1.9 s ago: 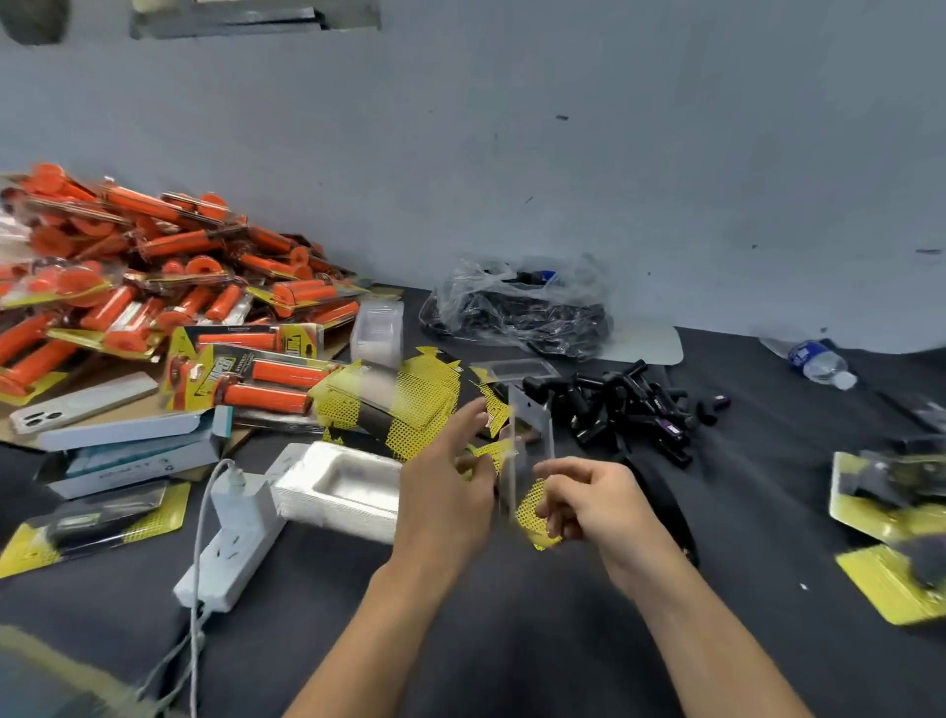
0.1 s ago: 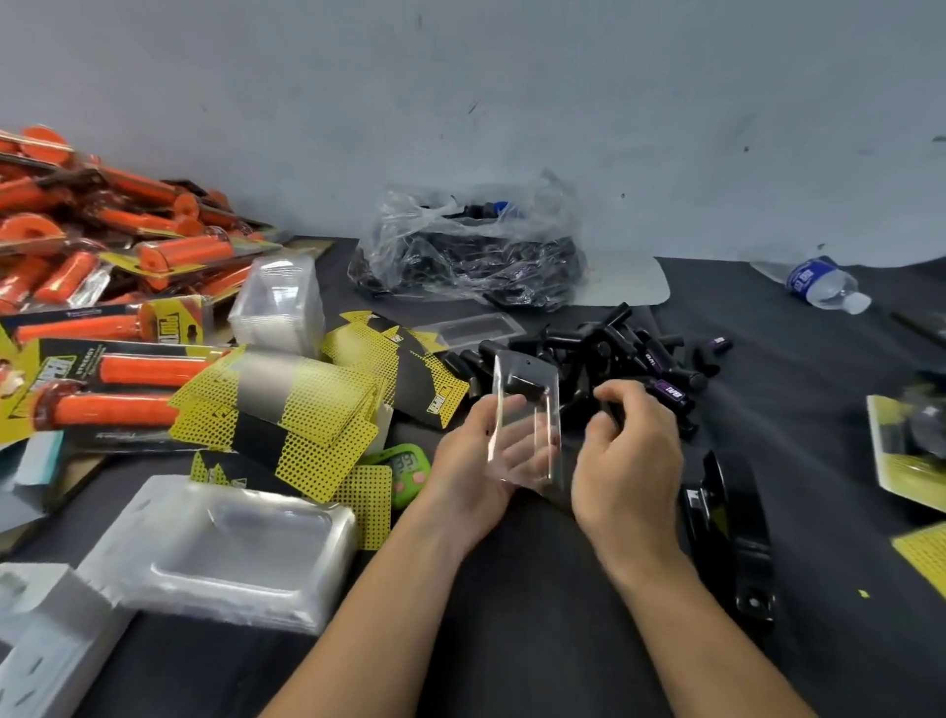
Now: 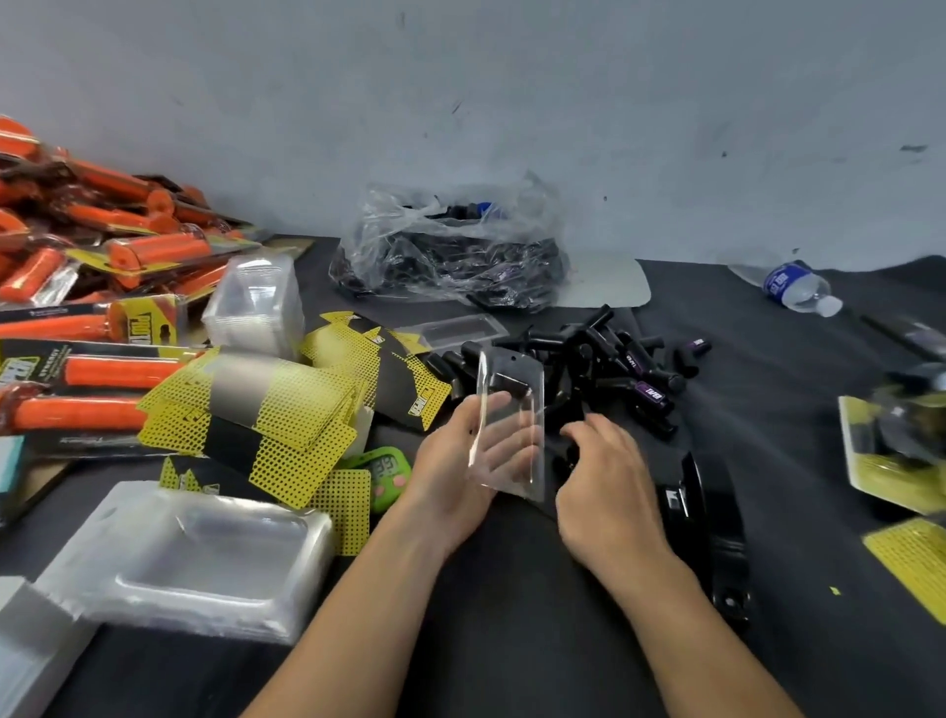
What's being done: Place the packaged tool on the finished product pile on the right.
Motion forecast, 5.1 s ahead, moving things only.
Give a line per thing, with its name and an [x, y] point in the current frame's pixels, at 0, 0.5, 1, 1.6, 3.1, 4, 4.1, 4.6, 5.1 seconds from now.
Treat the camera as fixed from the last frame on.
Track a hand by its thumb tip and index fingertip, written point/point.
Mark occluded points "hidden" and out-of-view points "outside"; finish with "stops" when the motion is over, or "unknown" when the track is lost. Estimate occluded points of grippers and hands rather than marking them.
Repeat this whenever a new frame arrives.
clear plastic blister shell: [508, 422] [490, 413] [491, 417] [469, 406] [532, 450] [542, 429] [539, 418] [546, 412] [510, 405]
black angled tool: hidden hidden [552, 453] [528, 465] [529, 443] [534, 426] [527, 425] [532, 410] [505, 395]
left hand: [493, 397]/[511, 401] [453, 394]/[488, 396] [456, 391]/[494, 395] [437, 379]/[485, 376] [519, 494]/[567, 420] [501, 429]/[504, 396] [487, 421]/[485, 388] [492, 399]/[493, 376] [480, 382]/[513, 373]
right hand: [584, 475]/[563, 428] [613, 408]/[595, 402] [576, 424]/[560, 436] [523, 487]/[525, 475] [547, 426]/[548, 378] [552, 427]/[587, 423] [544, 432]/[569, 420] [553, 420]/[559, 422] [605, 390]/[584, 408]

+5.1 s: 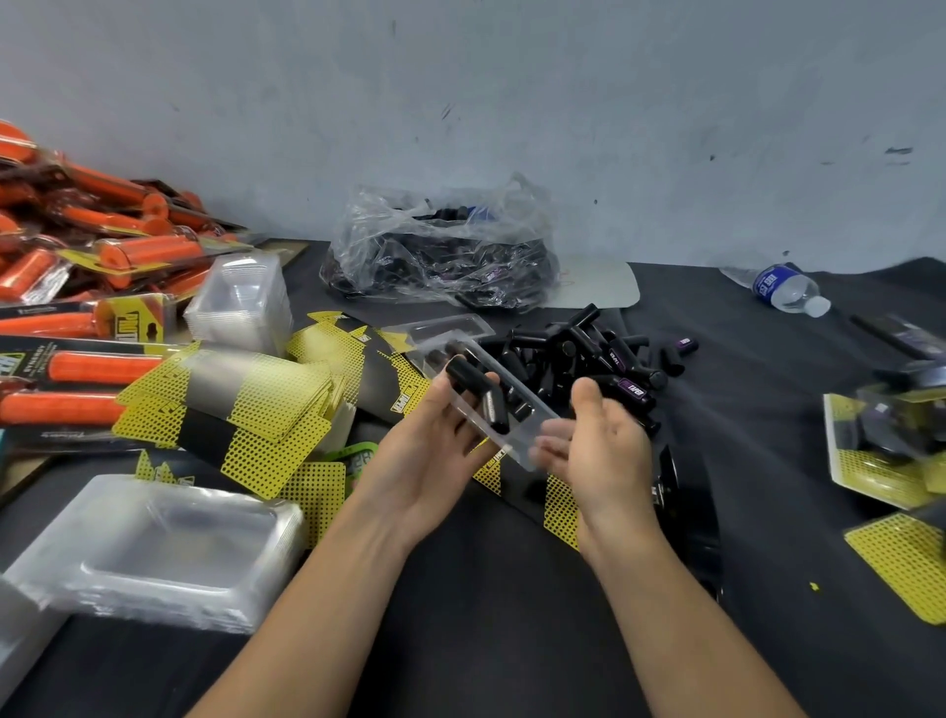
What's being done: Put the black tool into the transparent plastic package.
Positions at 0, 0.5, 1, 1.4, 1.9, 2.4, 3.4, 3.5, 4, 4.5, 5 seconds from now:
clear plastic blister shell: [488, 400] [465, 399] [447, 403] [447, 403] [444, 403] [446, 368] [491, 388] [500, 391] [529, 399] [514, 408] [513, 413]
yellow and black card with white back: [526, 487] [513, 485] [519, 487] [516, 495] [513, 499] [508, 469] [508, 501] [523, 488] [549, 482] [544, 493] [538, 498]
black angled tool: [483, 389] [459, 388] [450, 393] [445, 393] [442, 391] [446, 367] [491, 380] [495, 385] [525, 392] [513, 399] [508, 407]
left hand: [457, 375]/[492, 368] [413, 372]/[465, 369] [405, 368]/[463, 365] [400, 366]/[458, 363] [398, 365]/[453, 362] [412, 366]/[467, 363] [481, 395]/[493, 403] [468, 409]/[475, 396] [510, 445]/[499, 417] [496, 451]/[505, 432] [473, 442]/[487, 432]
right hand: [582, 384]/[562, 403] [535, 511]/[538, 495] [521, 517]/[528, 503] [550, 539]/[535, 509] [530, 531]/[512, 513] [532, 461]/[519, 496] [536, 490]/[517, 492] [553, 484]/[529, 487] [580, 486]/[565, 499] [587, 481]/[572, 443] [557, 484]/[540, 462]

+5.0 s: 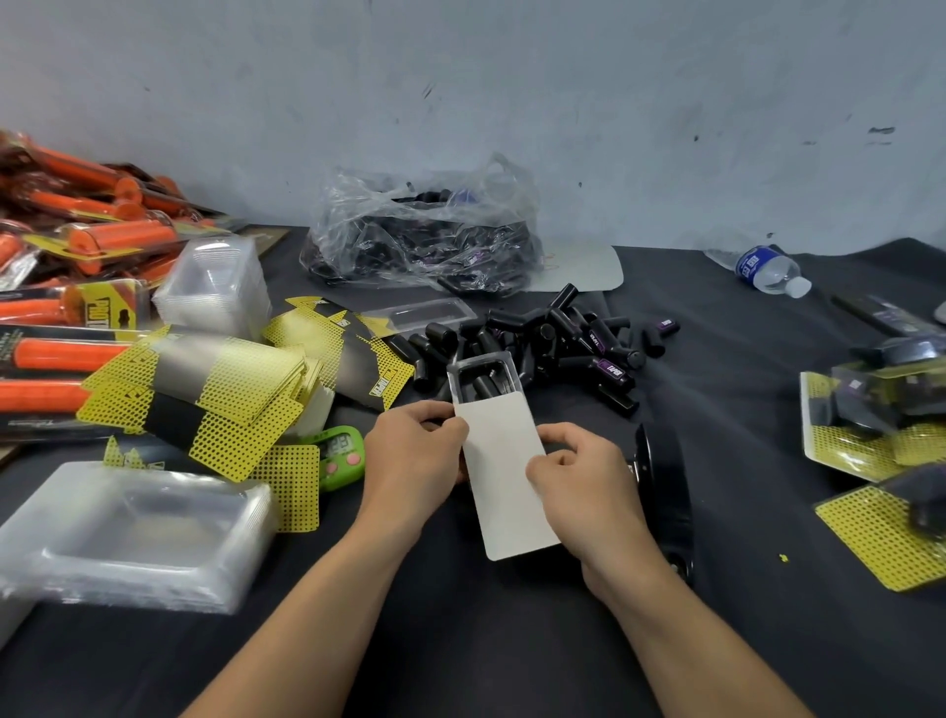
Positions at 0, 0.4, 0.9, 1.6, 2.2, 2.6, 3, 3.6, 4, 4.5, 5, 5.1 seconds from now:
clear plastic blister shell: [491, 394] [503, 394] [498, 391] [486, 400] [481, 402] [488, 398] [497, 395] [511, 386] [503, 394] [472, 425] [485, 401] [465, 417]
yellow and black card with white back: [508, 475] [519, 467] [517, 462] [507, 474] [496, 486] [502, 479] [506, 470] [518, 459] [509, 437] [473, 428] [481, 406] [463, 420]
black angled tool: [485, 388] [499, 387] [490, 390] [477, 394] [472, 399] hidden hidden hidden hidden hidden hidden [471, 420]
left hand: [451, 424]/[465, 413] [468, 431]/[483, 413] [488, 429]/[485, 418] [454, 435]/[470, 444] [451, 442]/[460, 457] [453, 435]/[455, 455] [470, 455]/[474, 423] [491, 468]/[488, 403] [476, 433]/[474, 431] [437, 382]/[444, 368] [484, 386]/[438, 360] [483, 377]/[470, 384]
right hand: [534, 464]/[517, 442] [529, 463]/[532, 440] [520, 453]/[520, 434] [524, 466]/[521, 438] [512, 475]/[502, 436] [516, 473]/[509, 436] [528, 465]/[524, 439] [530, 448]/[539, 445] [522, 433]/[537, 460] [527, 487]/[511, 453] [529, 443]/[526, 445] [503, 469]/[500, 467]

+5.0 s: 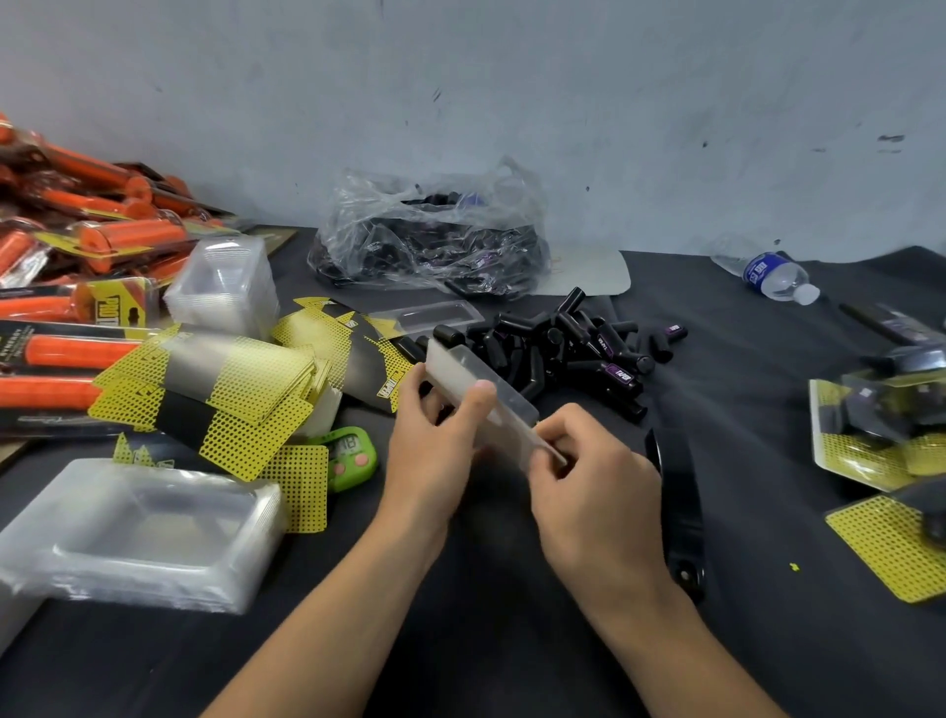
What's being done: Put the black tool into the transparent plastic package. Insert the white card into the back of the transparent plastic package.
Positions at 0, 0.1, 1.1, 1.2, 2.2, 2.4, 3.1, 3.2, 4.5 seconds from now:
clear plastic blister shell: [495, 404] [475, 420] [457, 435] [463, 429] [463, 425] [456, 421] [447, 410] [446, 406] [451, 397]
yellow and black card with white back: [491, 409] [472, 423] [458, 438] [465, 432] [464, 426] [458, 423] [448, 411] [447, 407] [453, 399]
black angled tool: hidden [481, 423] [454, 433] [460, 431] [455, 426] [448, 422] [439, 410] [439, 407] [445, 403]
black stapler: [677, 511] [677, 511] [677, 511] [677, 511] [664, 531] [659, 525] [555, 538] [542, 539] [511, 500]
left hand: [495, 389]/[447, 362] [493, 380]/[479, 387] [459, 396]/[483, 356] [462, 389]/[487, 358] [472, 399]/[483, 384] [461, 396]/[475, 382] [448, 380]/[471, 364] [444, 376]/[466, 360] [443, 371]/[473, 352]
right hand: [539, 447]/[537, 449] [512, 473]/[510, 471] [494, 502]/[488, 504] [501, 495]/[492, 497] [651, 409]/[673, 418] [606, 428]/[651, 453] [517, 577]/[556, 518] [512, 579]/[539, 515] [510, 524]/[490, 483]

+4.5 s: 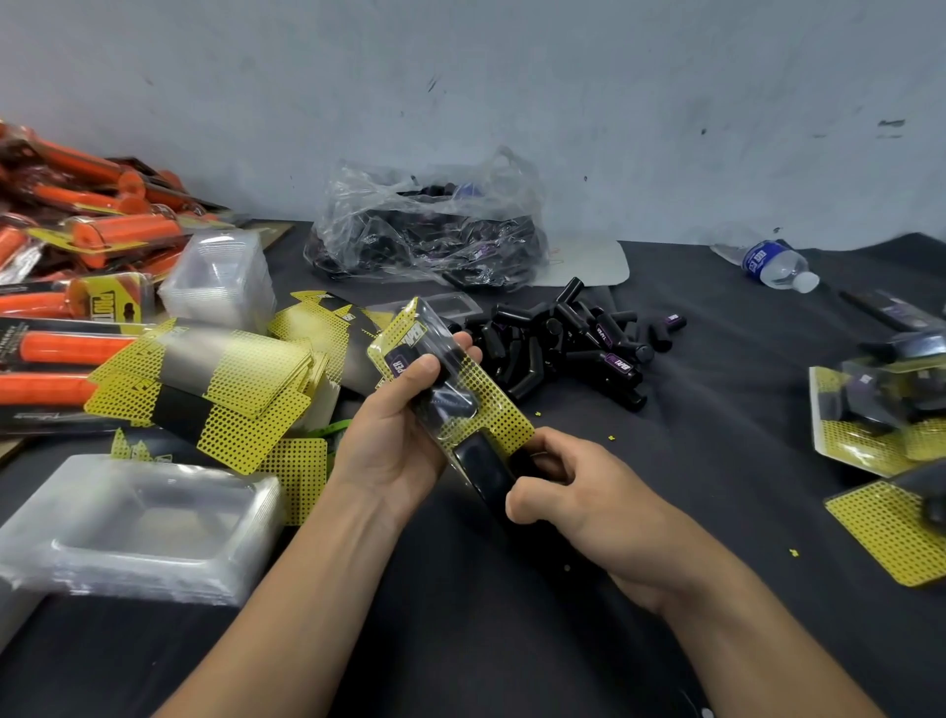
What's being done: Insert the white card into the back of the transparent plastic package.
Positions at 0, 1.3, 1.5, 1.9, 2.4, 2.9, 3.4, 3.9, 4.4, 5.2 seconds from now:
clear plastic blister shell: [449, 388] [438, 403] [460, 418] [467, 406] [463, 412] [471, 421] [496, 402] [527, 394] [527, 398] [594, 424]
yellow and black card with white back: [451, 389] [440, 404] [462, 419] [469, 407] [464, 413] [473, 423] [498, 402] [529, 380] [527, 398] [596, 422]
black angled tool: [443, 394] [435, 403] [454, 418] [456, 408] [452, 413] [446, 415] [477, 402] [514, 397] [530, 406] [558, 423]
black stapler: [510, 489] [578, 458] [584, 458] [593, 460] stops
left hand: [441, 362]/[471, 343] [445, 368]/[466, 356] [469, 383]/[495, 378] [464, 372]/[492, 361] [460, 377]/[490, 370] [409, 354]/[449, 363] [425, 365]/[445, 369] [456, 388]/[465, 360] [466, 423]/[479, 360] [504, 358]/[531, 372]
right hand: [510, 513]/[490, 473] [563, 443]/[548, 460] [592, 417]/[585, 423] [477, 461]/[490, 454] [485, 469]/[468, 472] [500, 466]/[481, 444] [553, 427]/[537, 411] [607, 398]/[595, 374] [618, 439]/[568, 418] [652, 406]/[641, 416]

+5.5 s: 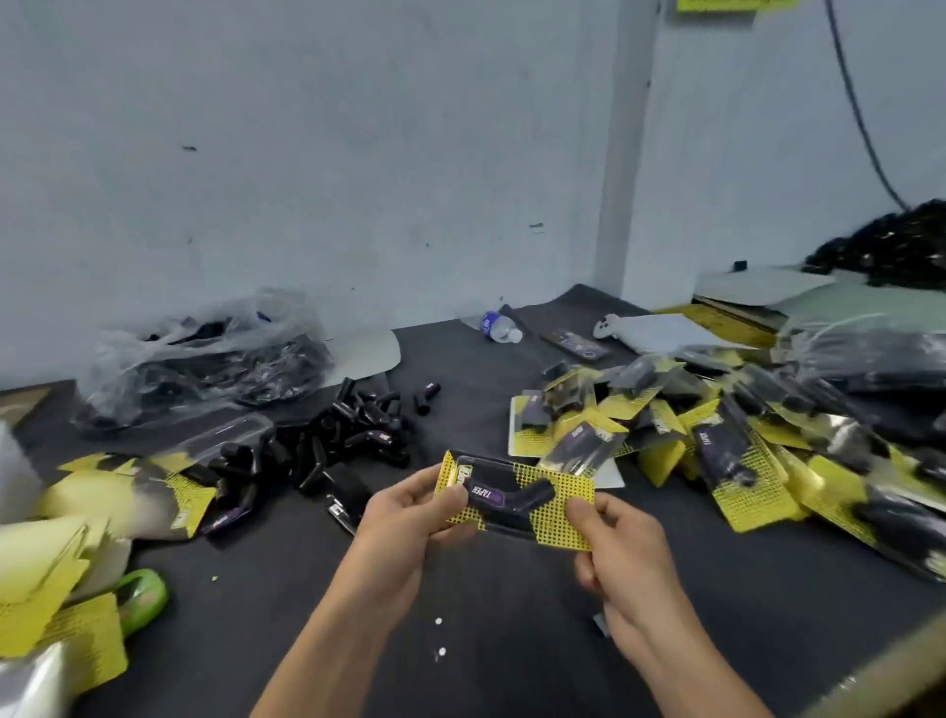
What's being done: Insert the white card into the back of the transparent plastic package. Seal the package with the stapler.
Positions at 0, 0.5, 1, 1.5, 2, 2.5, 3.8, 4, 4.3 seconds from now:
clear plastic blister shell: [514, 499] [735, 389] [735, 389] hidden hidden hidden hidden hidden hidden
yellow and black card with white back: [514, 499] [735, 388] [735, 388] hidden hidden hidden hidden hidden hidden
clear plastic blister shell: hidden hidden hidden hidden hidden outside [259, 519] [242, 507] [187, 508]
left hand: [461, 495]/[469, 473] [589, 430]/[576, 411] [394, 483]/[413, 478] outside/[10, 558] outside outside [241, 501]/[261, 486] [227, 493]/[242, 473] [161, 494]/[185, 471]
right hand: [570, 506]/[566, 519] [592, 484]/[581, 478] [409, 522]/[392, 528] [106, 568]/[87, 572] [21, 581]/[92, 568] [22, 670]/[43, 667] [308, 513]/[307, 554] [308, 491]/[272, 495] [232, 520]/[225, 522]

